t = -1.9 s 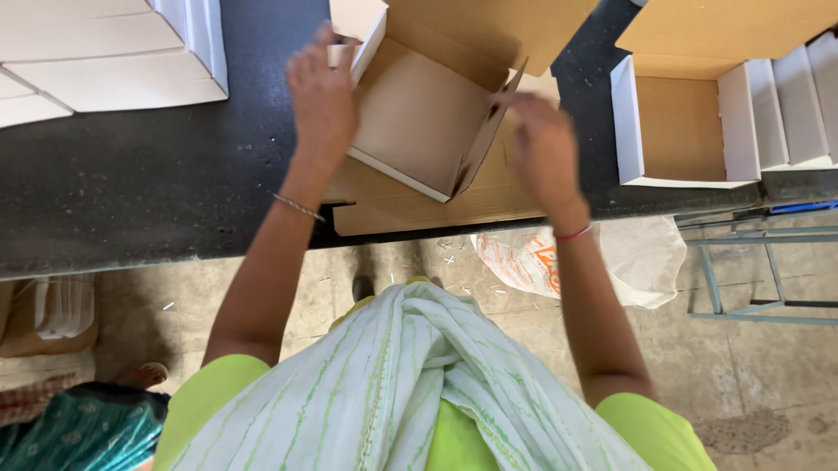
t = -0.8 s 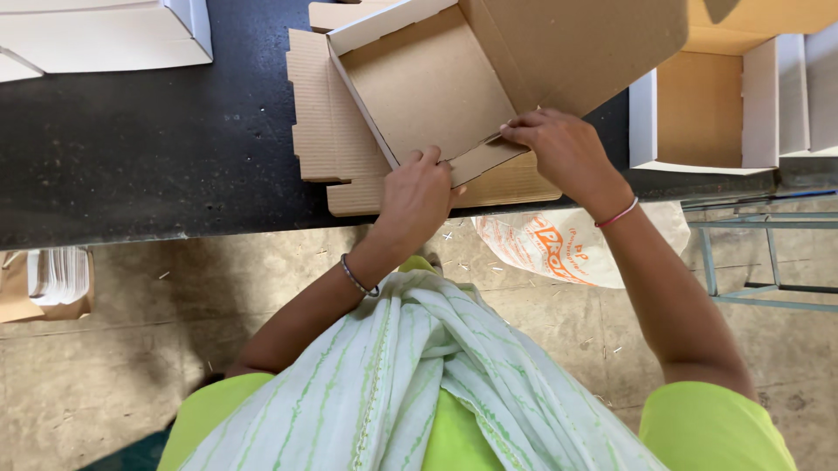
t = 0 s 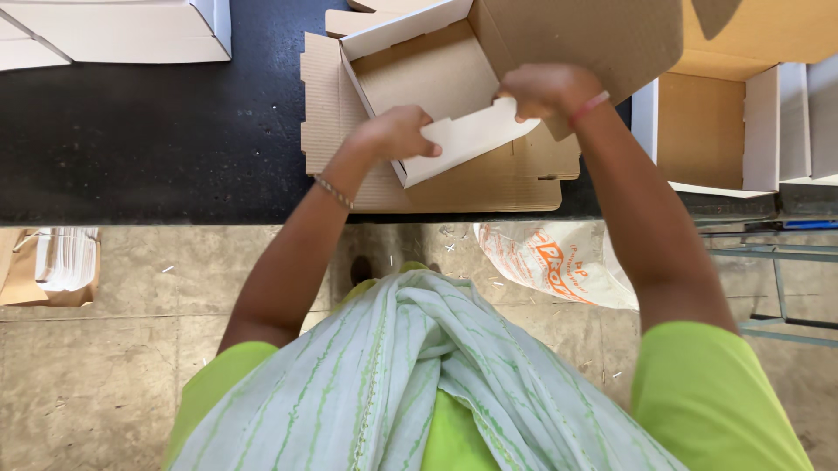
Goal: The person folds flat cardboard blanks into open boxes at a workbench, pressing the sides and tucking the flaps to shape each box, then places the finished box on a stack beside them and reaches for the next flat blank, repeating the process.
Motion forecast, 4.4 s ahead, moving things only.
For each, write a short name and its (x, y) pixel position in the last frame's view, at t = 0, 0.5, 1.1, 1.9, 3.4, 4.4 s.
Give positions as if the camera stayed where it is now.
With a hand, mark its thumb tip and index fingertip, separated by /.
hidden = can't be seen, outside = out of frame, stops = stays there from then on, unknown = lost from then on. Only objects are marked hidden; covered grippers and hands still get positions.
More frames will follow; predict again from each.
white and brown cardboard box: (429, 81) (427, 90) (423, 92) (482, 133) (728, 119) (728, 119)
white and brown cardboard box: (335, 118) (335, 118) (335, 118) (335, 118) (434, 113) (442, 109)
left hand: (436, 153)/(426, 136) (456, 168)/(443, 161) (460, 157)/(444, 157) (488, 291)/(498, 260) (318, 169)/(280, 149) (325, 148)/(301, 138)
right hand: (520, 123)/(496, 106) (494, 160)/(482, 137) (476, 170)/(479, 147) (517, 215)/(504, 206) (502, 194)/(521, 207) (571, 134)/(584, 122)

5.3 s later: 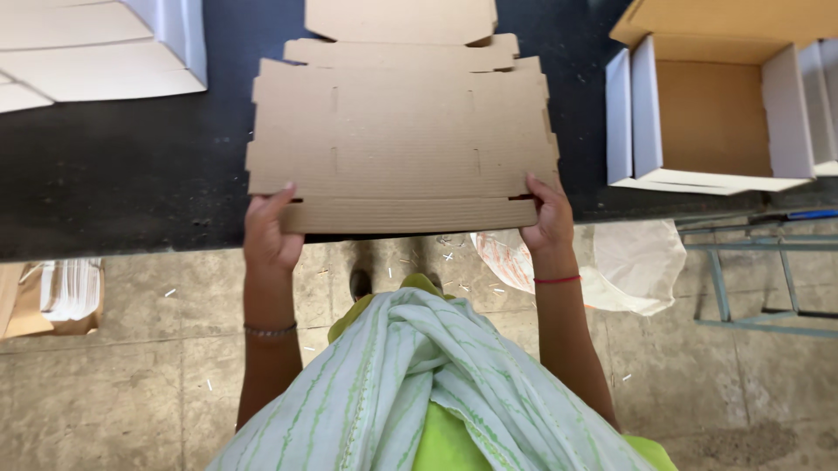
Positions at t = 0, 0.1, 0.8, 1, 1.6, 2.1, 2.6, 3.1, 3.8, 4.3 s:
left hand: (287, 186)/(284, 171) (295, 181)/(289, 164) (420, 204)/(396, 164) (409, 169)/(392, 129) (353, 59)/(316, 59) (364, 91)/(353, 53) (391, 88)/(381, 73) (345, 15)/(354, 43) (392, 252)/(377, 213) (380, 220)/(374, 186)
right hand: (534, 175)/(535, 157) (532, 174)/(536, 152) (428, 174)/(432, 152) (429, 147)/(436, 118) (469, 65)/(506, 53) (461, 88)/(473, 50) (433, 81)/(441, 71) outside/(447, 41) (446, 258)/(460, 233) (418, 253)/(413, 222)

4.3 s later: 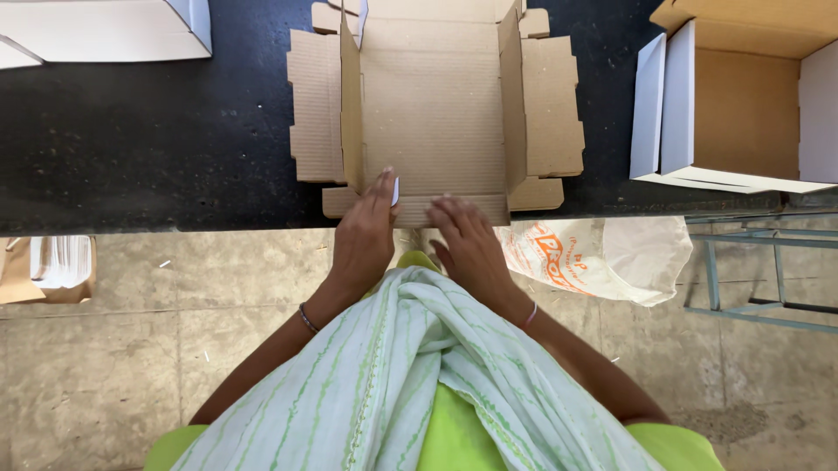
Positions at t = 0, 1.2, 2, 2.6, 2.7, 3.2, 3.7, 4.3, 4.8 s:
white and brown cardboard box: (432, 120) (450, 115) (447, 112) (445, 106) (447, 112) (442, 111) (446, 103) (459, 106) (441, 92)
left hand: (396, 208)/(391, 172) (436, 196)/(440, 196) (431, 189)/(435, 190) (417, 180)/(421, 171) (348, 105)/(361, 96) outside outside (399, 61)/(359, 29) (367, 62)/(341, 32)
right hand: (435, 244)/(431, 211) (533, 50)/(553, 24) (489, 28)/(493, 9) (458, 187)/(456, 178) (456, 185)/(457, 180) (455, 183)/(454, 179) (455, 184)/(450, 178) (438, 195)/(435, 184) (398, 179)/(415, 152)

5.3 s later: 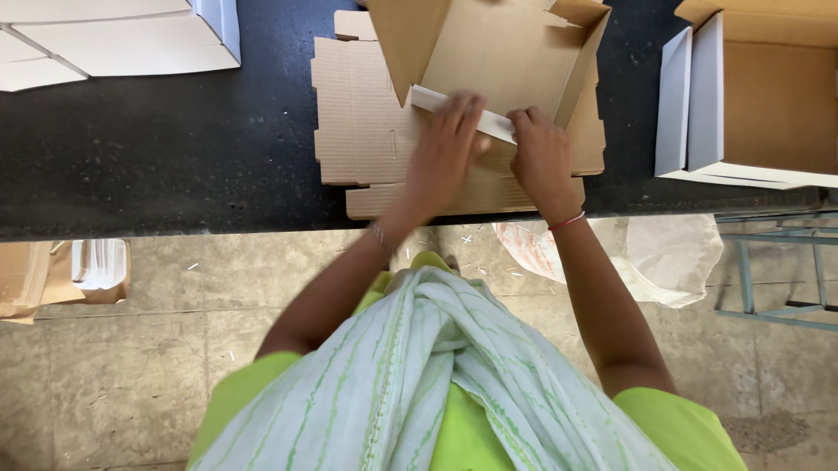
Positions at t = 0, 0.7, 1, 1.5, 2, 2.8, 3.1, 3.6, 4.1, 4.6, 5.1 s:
white and brown cardboard box: (504, 59) (501, 57) (451, 92) (436, 102) (469, 101) (470, 98) (471, 93) (470, 82) (462, 94) (472, 105) (504, 110)
left hand: (482, 148)/(475, 121) (478, 119)/(466, 113) (370, 42)/(375, 23) (475, 196)/(462, 186) (437, 174)/(438, 177) (474, 199)/(466, 185) (473, 177)/(468, 170) (465, 153)/(467, 114) (483, 168)/(468, 162) (511, 180)/(505, 168) (465, 141)/(483, 104)
right hand: (517, 137)/(511, 122) (495, 134)/(506, 126) (462, 163)/(459, 142) (580, 165)/(554, 147) (565, 187)/(544, 166) (582, 164)/(542, 150) (576, 152)/(551, 147) (547, 129)/(524, 96) (498, 174)/(507, 147) (524, 173)/(535, 152) (479, 197)/(483, 171)

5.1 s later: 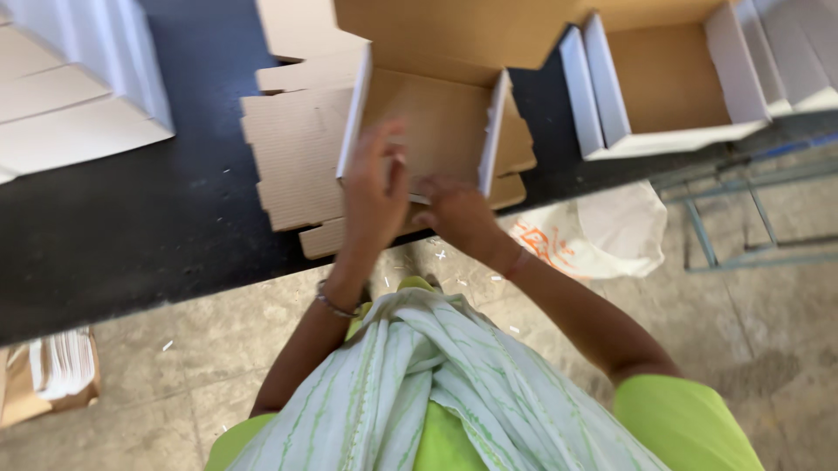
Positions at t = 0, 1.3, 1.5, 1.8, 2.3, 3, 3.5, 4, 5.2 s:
white and brown cardboard box: (426, 128) (689, 66) stops
white and brown cardboard box: (299, 157) (299, 157) (386, 138) (393, 136) (398, 134) (388, 140) (395, 132) (395, 126) (395, 142)
left hand: (397, 162)/(403, 127) (275, 214)/(230, 199) (286, 210)/(250, 194) (298, 207)/(257, 192) (302, 208)/(261, 192) (295, 214)/(253, 196) (293, 198)/(261, 185) (306, 200)/(297, 182) (388, 138)/(362, 102)
right hand: (427, 211)/(425, 187) (526, 160)/(543, 136) (509, 151)/(530, 124) (403, 167)/(425, 120) (353, 126)/(351, 114) (528, 166)/(548, 141) (529, 137)/(542, 117) (520, 147)/(516, 137) (398, 122)/(407, 81)

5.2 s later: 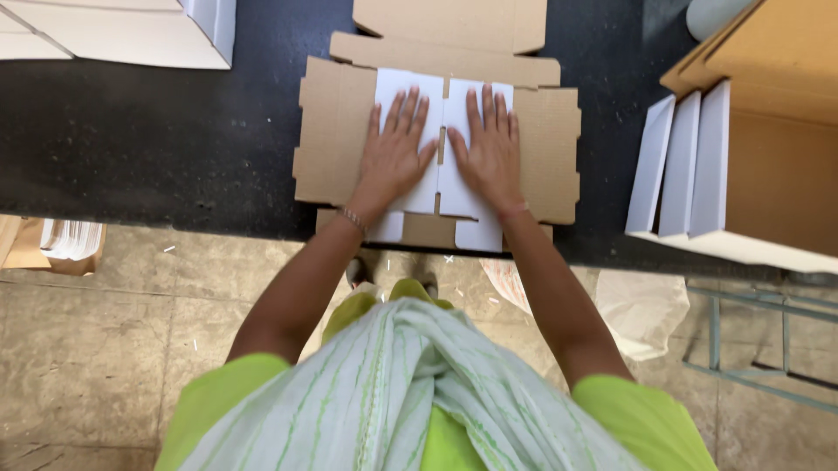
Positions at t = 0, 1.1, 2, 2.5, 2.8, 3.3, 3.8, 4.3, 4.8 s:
left hand: (436, 141)/(422, 95) (413, 111)/(404, 77) (387, 24)/(383, 42) (324, 234)/(322, 218) (398, 268)/(398, 229) (393, 245)/(395, 202) (322, 40)/(350, 28) (341, 10)/(389, 38) (373, 61)/(378, 52)
right hand: (451, 128)/(476, 89) (470, 113)/(493, 87) (533, 26)/(492, 63) (562, 255)/(546, 247) (450, 287)/(462, 277) (443, 252)/(430, 232) (454, 217)/(443, 209) (453, 218)/(442, 210) (452, 221)/(431, 203)

